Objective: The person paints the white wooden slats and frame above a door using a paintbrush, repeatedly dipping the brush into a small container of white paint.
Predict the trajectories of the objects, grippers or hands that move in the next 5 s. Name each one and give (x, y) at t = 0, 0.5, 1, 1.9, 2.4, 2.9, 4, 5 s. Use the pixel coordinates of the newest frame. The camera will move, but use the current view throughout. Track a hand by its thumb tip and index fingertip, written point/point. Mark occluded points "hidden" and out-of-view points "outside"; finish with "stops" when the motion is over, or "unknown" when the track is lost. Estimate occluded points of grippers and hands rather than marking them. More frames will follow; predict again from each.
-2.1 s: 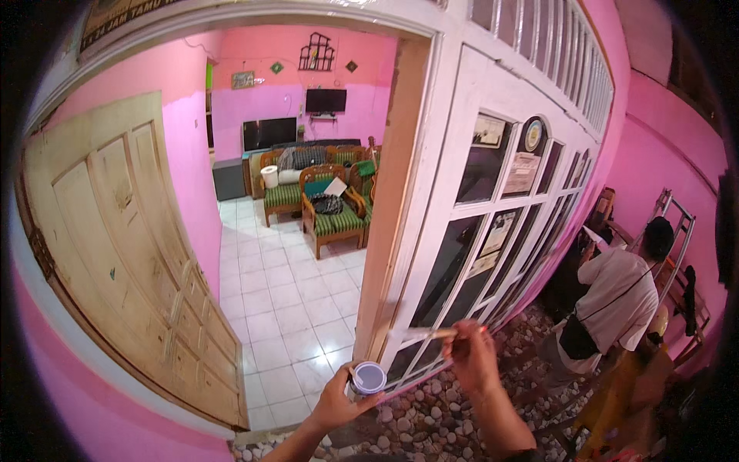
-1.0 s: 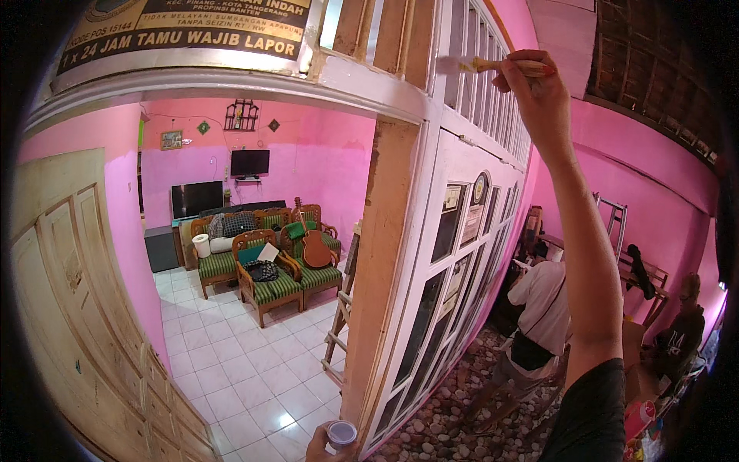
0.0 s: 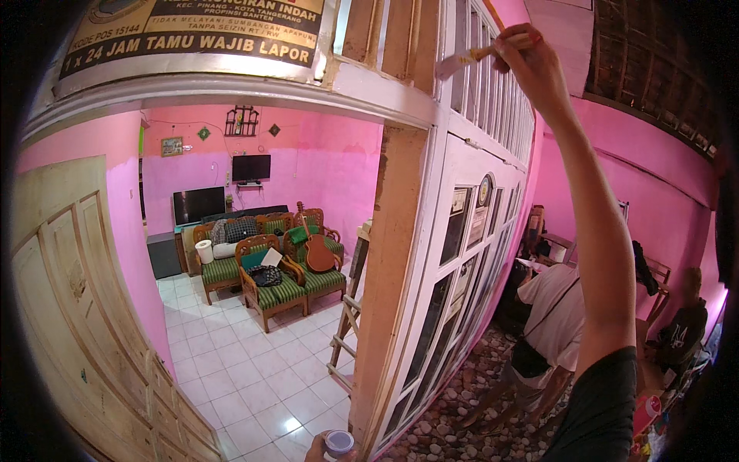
wooden-handled paintbrush: (485, 52) (482, 66) (465, 43) (455, 9) (441, 8) outside hidden hidden
small paint can: (338, 445) (332, 447) (324, 449) (297, 431) hidden hidden hidden hidden
left hand: (356, 452)/(339, 434) (348, 455)/(331, 437) (338, 458)/(323, 440) (309, 443)/(295, 428) (311, 432)/(299, 417) (307, 430)/(294, 416) (310, 428)/(295, 417) (317, 429)/(303, 417)
right hand: (498, 41)/(498, 40) (500, 53)/(500, 53) (475, 33)/(478, 32) outside outside outside outside outside

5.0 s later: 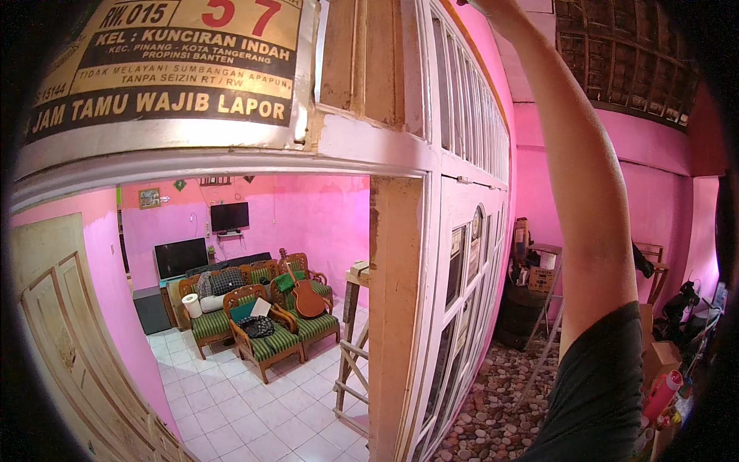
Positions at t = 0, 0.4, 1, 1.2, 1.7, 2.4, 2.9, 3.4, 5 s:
wooden-handled paintbrush: hidden hidden hidden (446, 34) (432, 50) (421, 75) (452, 96) (462, 83) hidden
right hand: outside outside (456, 10)/(456, 8) (459, 28)/(458, 26) (451, 49)/(448, 43) (417, 76)/(419, 64) (471, 89)/(458, 83) (486, 77)/(474, 72) outside

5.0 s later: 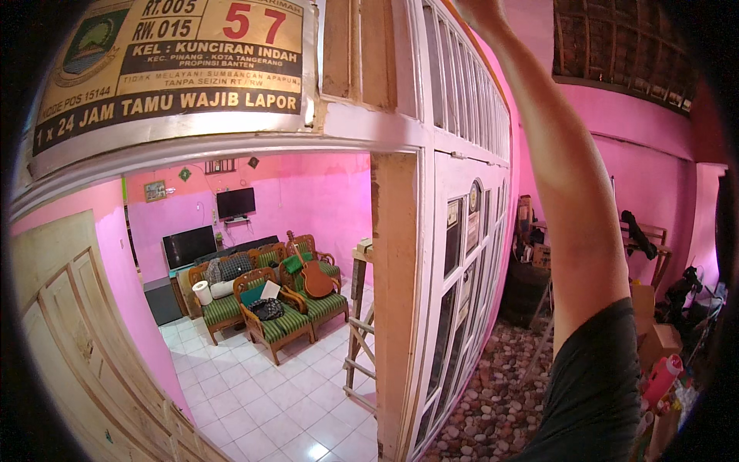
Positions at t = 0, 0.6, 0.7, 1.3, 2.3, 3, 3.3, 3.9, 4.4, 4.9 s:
wooden-handled paintbrush: hidden (478, 137) (481, 148) (440, 391) (465, 407) (471, 402) (468, 400) (477, 375) (447, 414) (426, 433)
small paint can: hidden outside outside hidden (443, 443) (449, 439) (446, 439) (418, 435) (411, 444) (412, 448)
left hand: outside outside outside outside (464, 449)/(438, 438) (471, 443)/(439, 433) (468, 445)/(434, 433) (436, 439)/(409, 427) (428, 447)/(402, 432) (428, 454)/(399, 437)
right hand: outside (496, 142)/(496, 134) (502, 155)/(501, 148) (462, 392)/(454, 391) (477, 404)/(473, 402) (485, 396)/(478, 395) (483, 393)/(475, 395) (499, 366)/(494, 364) (460, 412)/(456, 403) (431, 435)/(425, 428)

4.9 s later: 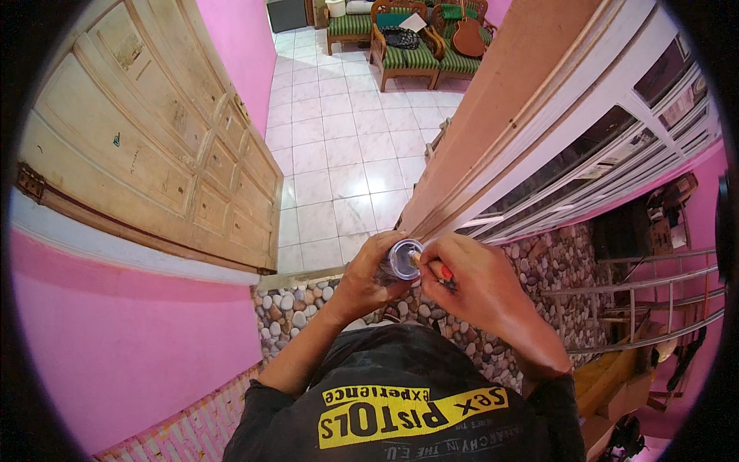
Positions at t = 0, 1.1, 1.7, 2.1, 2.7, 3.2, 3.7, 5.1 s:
wooden-handled paintbrush: (428, 264) (466, 254) (628, 169) hidden hidden hidden hidden hidden
small paint can: (404, 261) (403, 257) (382, 252) (362, 261) (322, 242) (298, 233) (306, 225) (313, 250)
left hand: (412, 283)/(404, 235) (418, 283)/(405, 235) (401, 271)/(385, 227) (384, 279)/(368, 241) (346, 267)/(323, 238) (324, 260)/(301, 233) (329, 251)/(308, 227) (333, 268)/(315, 241)
right hand: (430, 273)/(434, 256) (507, 248)/(497, 251) (675, 199)/(659, 208) unknown

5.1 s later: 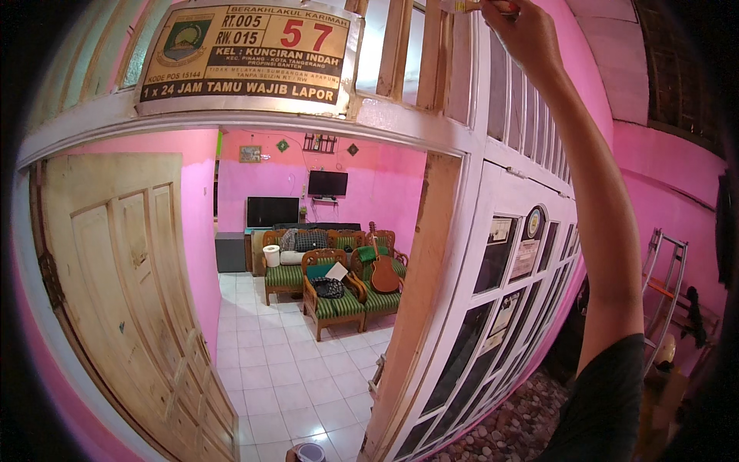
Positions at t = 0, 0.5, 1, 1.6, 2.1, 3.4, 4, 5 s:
wooden-handled paintbrush: (480, 6) (478, 40) (480, 56) (482, 29) (484, 5) (467, 48) (494, 62) (494, 96)
small paint can: (309, 454) (311, 460) outside (313, 460) (314, 459) outside hidden outside
right hand: (487, 2)/(490, 2) (485, 38)/(490, 30) (498, 33)/(496, 38) (496, 7)/(496, 15) outside (476, 28)/(488, 46) (515, 55)/(511, 55) (518, 97)/(509, 92)

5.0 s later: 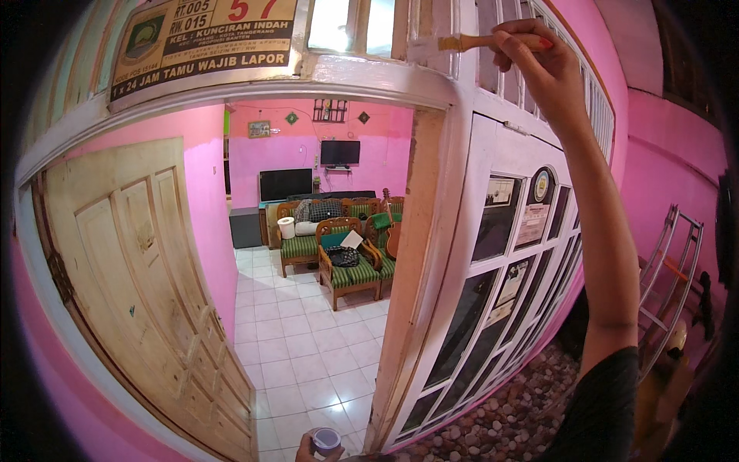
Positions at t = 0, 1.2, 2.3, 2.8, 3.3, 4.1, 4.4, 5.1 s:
wooden-handled paintbrush: (476, 42) outside hidden outside (479, 212) (462, 379) (483, 365) (442, 415)
small paint can: (326, 442) (327, 443) (308, 420) (313, 430) (316, 443) (409, 438) (413, 429) (404, 434)
left hand: (341, 449)/(323, 432) (342, 450)/(324, 434) (325, 430)/(309, 414) (327, 440)/(313, 422) (333, 453)/(315, 435) (426, 440)/(399, 428) (431, 433)/(401, 422) (422, 435)/(389, 424)
right hand: (502, 41)/(494, 37) outside outside outside (523, 225)/(526, 218) (471, 373)/(467, 370) (502, 357)/(500, 353) (448, 418)/(442, 409)

